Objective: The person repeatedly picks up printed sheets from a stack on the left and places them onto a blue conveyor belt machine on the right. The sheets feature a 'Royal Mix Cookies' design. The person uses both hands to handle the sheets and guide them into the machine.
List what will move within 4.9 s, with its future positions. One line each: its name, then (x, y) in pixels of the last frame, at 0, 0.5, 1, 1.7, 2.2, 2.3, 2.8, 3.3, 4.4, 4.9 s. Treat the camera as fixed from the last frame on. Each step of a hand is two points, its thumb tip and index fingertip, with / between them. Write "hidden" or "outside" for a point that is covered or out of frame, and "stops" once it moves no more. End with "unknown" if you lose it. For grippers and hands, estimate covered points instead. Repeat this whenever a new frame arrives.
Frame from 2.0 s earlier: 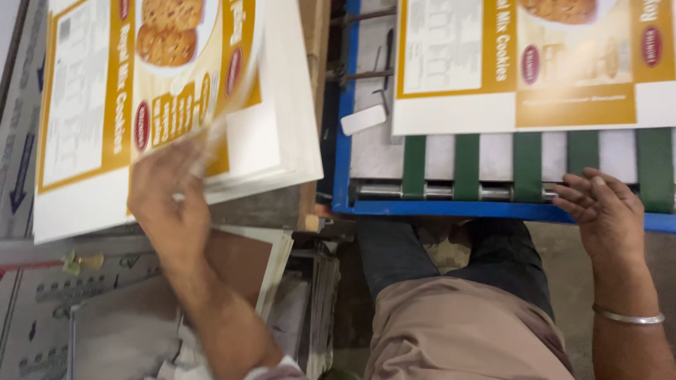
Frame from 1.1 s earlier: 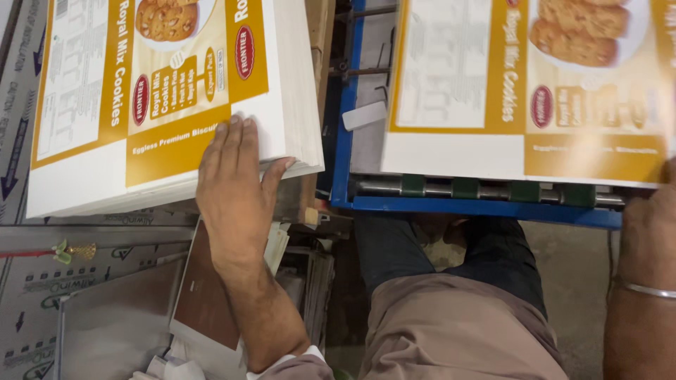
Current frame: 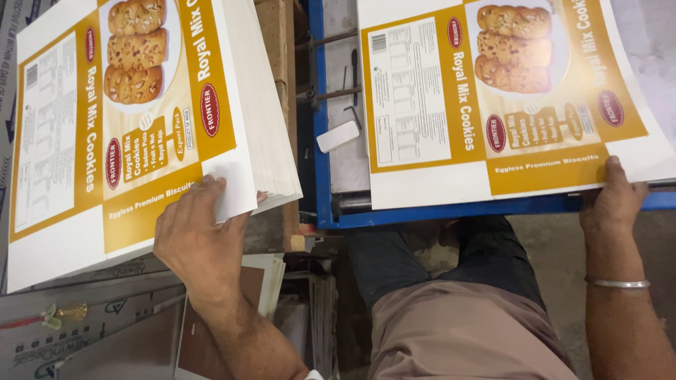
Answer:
printed cookie box sheet: (502, 84) (481, 46) (481, 46) (481, 46) (481, 46) (481, 46) hidden hidden hidden hidden
printed cookie box sheet: (127, 121) (118, 124) (183, 133) (493, 63) (501, 136) (498, 131) (492, 82) (482, 46) stops
printed cookie box sheet: hidden hidden (15, 172) (15, 172) (107, 126) (112, 127) (116, 128) (111, 135) (499, 82) (490, 136)
printed cookie box sheet: hidden hidden hidden hidden hidden hidden hidden (228, 179) (101, 127) (109, 125)
left hand: (250, 204)/(218, 182) (219, 215)/(200, 185) (286, 205)/(274, 169) (248, 197)/(212, 162) (244, 191)/(213, 175) (247, 193)/(216, 177) (242, 194)/(214, 179) (181, 219)/(169, 185) (224, 201)/(205, 174) (223, 208)/(204, 185)
right hand: (615, 160)/(621, 150) (570, 183)/(560, 176) (464, 190)/(440, 168) (624, 135)/(616, 120) (634, 232)/(630, 219) (630, 228)/(629, 216) (612, 146)/(626, 147) (567, 176)/(557, 169) (630, 147)/(617, 135) (617, 236)/(624, 221)

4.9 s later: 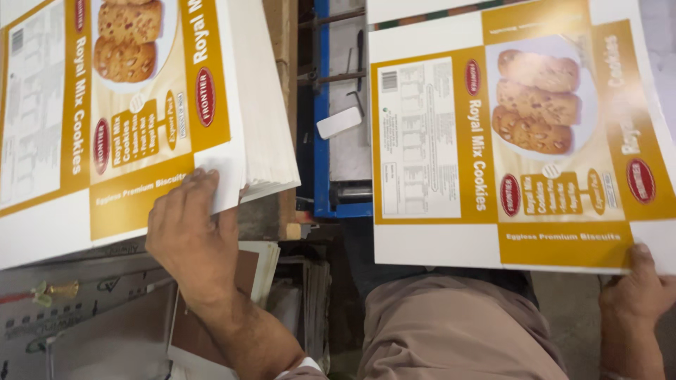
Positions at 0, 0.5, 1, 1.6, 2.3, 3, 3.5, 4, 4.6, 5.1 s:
printed cookie box sheet: (518, 137) (520, 87) (528, 46) (528, 46) (528, 46) (528, 46) hidden hidden hidden hidden
printed cookie box sheet: (111, 106) (112, 106) (116, 114) (276, 124) (534, 89) (518, 119) (528, 72) (588, 51) stops
printed cookie box sheet: hidden hidden hidden (37, 147) (103, 108) (101, 105) (109, 108) (119, 124) (415, 82) (530, 98)
printed cookie box sheet: hidden hidden hidden hidden hidden hidden hidden (229, 165) (229, 165) (95, 101)
left hand: (231, 199)/(212, 174) (238, 200)/(218, 174) (223, 223)/(207, 189) (462, 271)/(446, 208) (232, 189)/(215, 168) (235, 195)/(214, 170) (234, 201)/(214, 172) (182, 206)/(175, 167) (308, 230)/(268, 188) (229, 193)/(213, 164)
right hand: (634, 247)/(642, 232) (632, 171)/(652, 158) (596, 186)/(589, 178) (468, 194)/(454, 168) (663, 176)/(653, 156) (643, 208)/(655, 191) (623, 175)/(616, 170) (536, 187)/(519, 170) (584, 146)/(594, 124) (665, 199)/(654, 175)

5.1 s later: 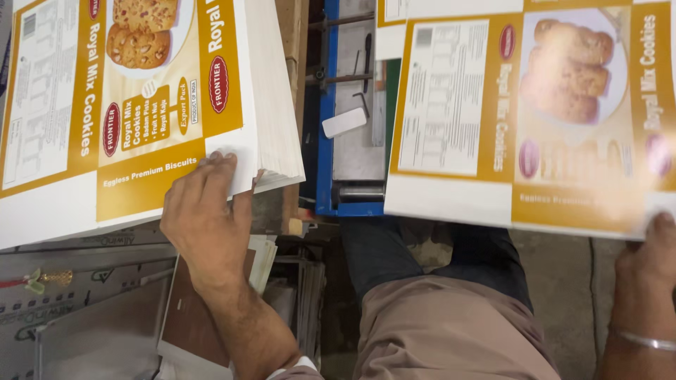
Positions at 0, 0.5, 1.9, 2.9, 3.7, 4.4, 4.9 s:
printed cookie box sheet: (539, 111) (519, 138) (519, 26) (519, 26) (519, 26) hidden hidden
printed cookie box sheet: (121, 90) (131, 82) (131, 87) (551, 95) (532, 104) (555, 35) (555, 35)
printed cookie box sheet: hidden hidden (229, 118) (229, 118) (154, 91) (149, 95) (319, 94)
left hand: (243, 189)/(231, 159) (250, 177)/(230, 156) (171, 161)/(162, 143) (271, 179)/(256, 150) (266, 186)/(258, 168) (217, 181)/(205, 155) (458, 251)/(445, 198)
right hand: (666, 216)/(655, 192) (639, 248)/(642, 239) (565, 215)/(552, 204) (646, 178)/outside (623, 181)/(642, 169) (571, 184)/(566, 175) (466, 173)/(456, 152)

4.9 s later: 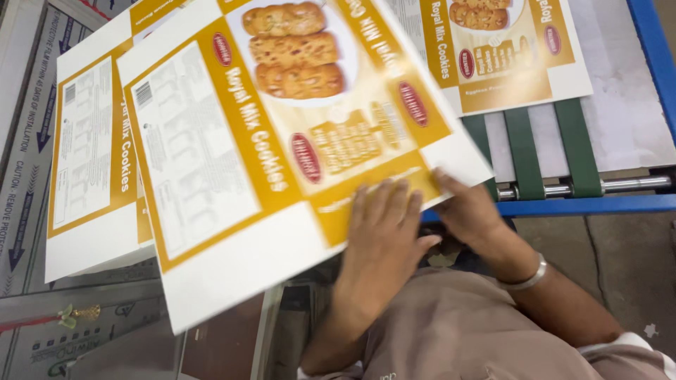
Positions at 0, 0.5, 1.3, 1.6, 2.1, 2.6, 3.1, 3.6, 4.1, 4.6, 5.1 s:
printed cookie box sheet: (296, 116) (503, 73) (490, 126) (487, 99) (481, 59) (481, 59) (481, 59) (481, 59) (481, 59) hidden hidden
printed cookie box sheet: (95, 153) (95, 153) (158, 120) (152, 121) (154, 128) (263, 131) (476, 88) (485, 136) (479, 125) (488, 77) (461, 37)
left hand: (433, 241)/(415, 195) (273, 182)/(254, 162) (262, 198)/(247, 179) (267, 204)/(245, 176) (247, 215)/(231, 183) (403, 222)/(392, 191) outside outside outside (401, 244)/(375, 208) (244, 219)/(237, 185)
right hand: (439, 174)/(430, 157) (598, 145)/(627, 132) (595, 203)/(608, 190) (593, 162)/(608, 157) (566, 170)/(567, 164) (443, 201)/(421, 184) (585, 164)/(606, 147) (598, 224)/(618, 207) (595, 206)/(606, 189) (600, 135)/(617, 133) (564, 158)/(561, 152)

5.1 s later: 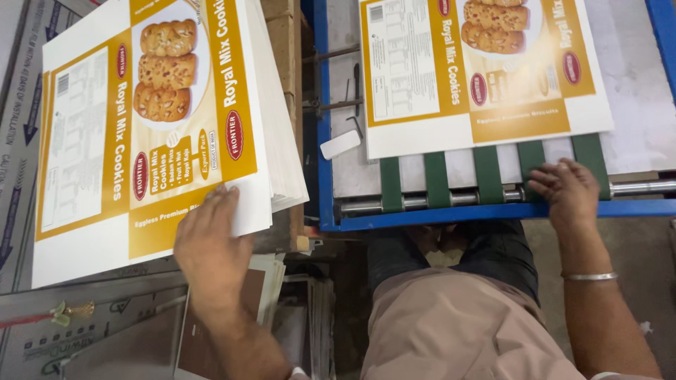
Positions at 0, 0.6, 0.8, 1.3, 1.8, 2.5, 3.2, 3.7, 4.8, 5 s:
printed cookie box sheet: (148, 137) (152, 132) (264, 121) (483, 74) (487, 129) (480, 67) (480, 67) (480, 67) hidden hidden
printed cookie box sheet: hidden (40, 182) (40, 182) (40, 182) (148, 122) (138, 130) (288, 133) (489, 91) (483, 104) (480, 87)
printed cookie box sheet: hidden hidden hidden hidden hidden hidden (85, 153) (130, 130) (139, 130) (134, 133)
left hand: (242, 224)/(234, 190) (243, 195)/(237, 177) (413, 222)/(407, 184) (257, 210)/(242, 181) (252, 202)/(238, 182) (237, 215)/(227, 181) (366, 229)/(332, 181) (241, 184)/(224, 168) (252, 204)/(230, 187) (254, 213)/(229, 189)
right hand: (563, 163)/(560, 156) (434, 188)/(417, 171) (419, 187)/(408, 160) (592, 148)/(620, 137) (596, 208)/(616, 191) (541, 174)/(535, 168) (495, 152)/(488, 132) (622, 156)/(605, 136) (595, 171)/(602, 162) (580, 179)/(581, 171)

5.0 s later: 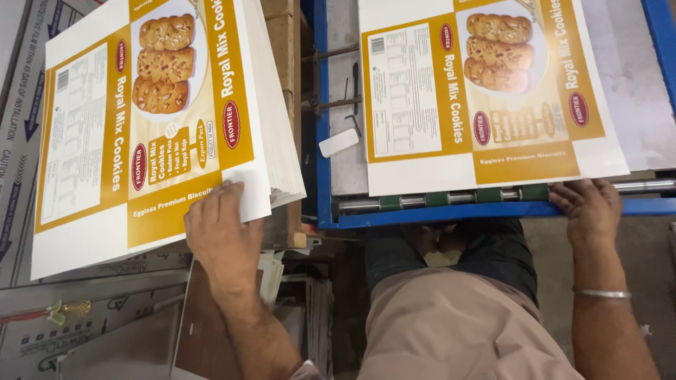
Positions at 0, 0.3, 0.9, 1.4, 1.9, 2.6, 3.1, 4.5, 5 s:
printed cookie box sheet: (488, 87) (482, 67) (482, 67) (482, 67) (482, 67) hidden hidden hidden hidden
printed cookie box sheet: (148, 127) (151, 137) (275, 126) (485, 80) (486, 146) (482, 100) (403, 10) stops
printed cookie box sheet: hidden hidden (83, 159) (83, 159) (147, 111) (143, 122) (135, 130) (491, 152) (489, 123)
printed cookie box sheet: hidden hidden hidden hidden hidden hidden (221, 160) (138, 111) (139, 116)
left hand: (263, 208)/(240, 184) (219, 217)/(207, 188) (419, 231)/(400, 187) (259, 189)/(234, 165) (249, 185)/(234, 168) (258, 194)/(237, 173) (165, 180)/(158, 164) (245, 189)/(233, 165) (246, 191)/(232, 169)
right hand: (585, 182)/(586, 174) (560, 193)/(558, 186) (429, 185)/(417, 165) (598, 153)/(620, 139) (599, 240)/(614, 223) (588, 168)/(593, 167) (546, 183)/(540, 173) (606, 243)/(624, 219) (605, 193)/(619, 180)

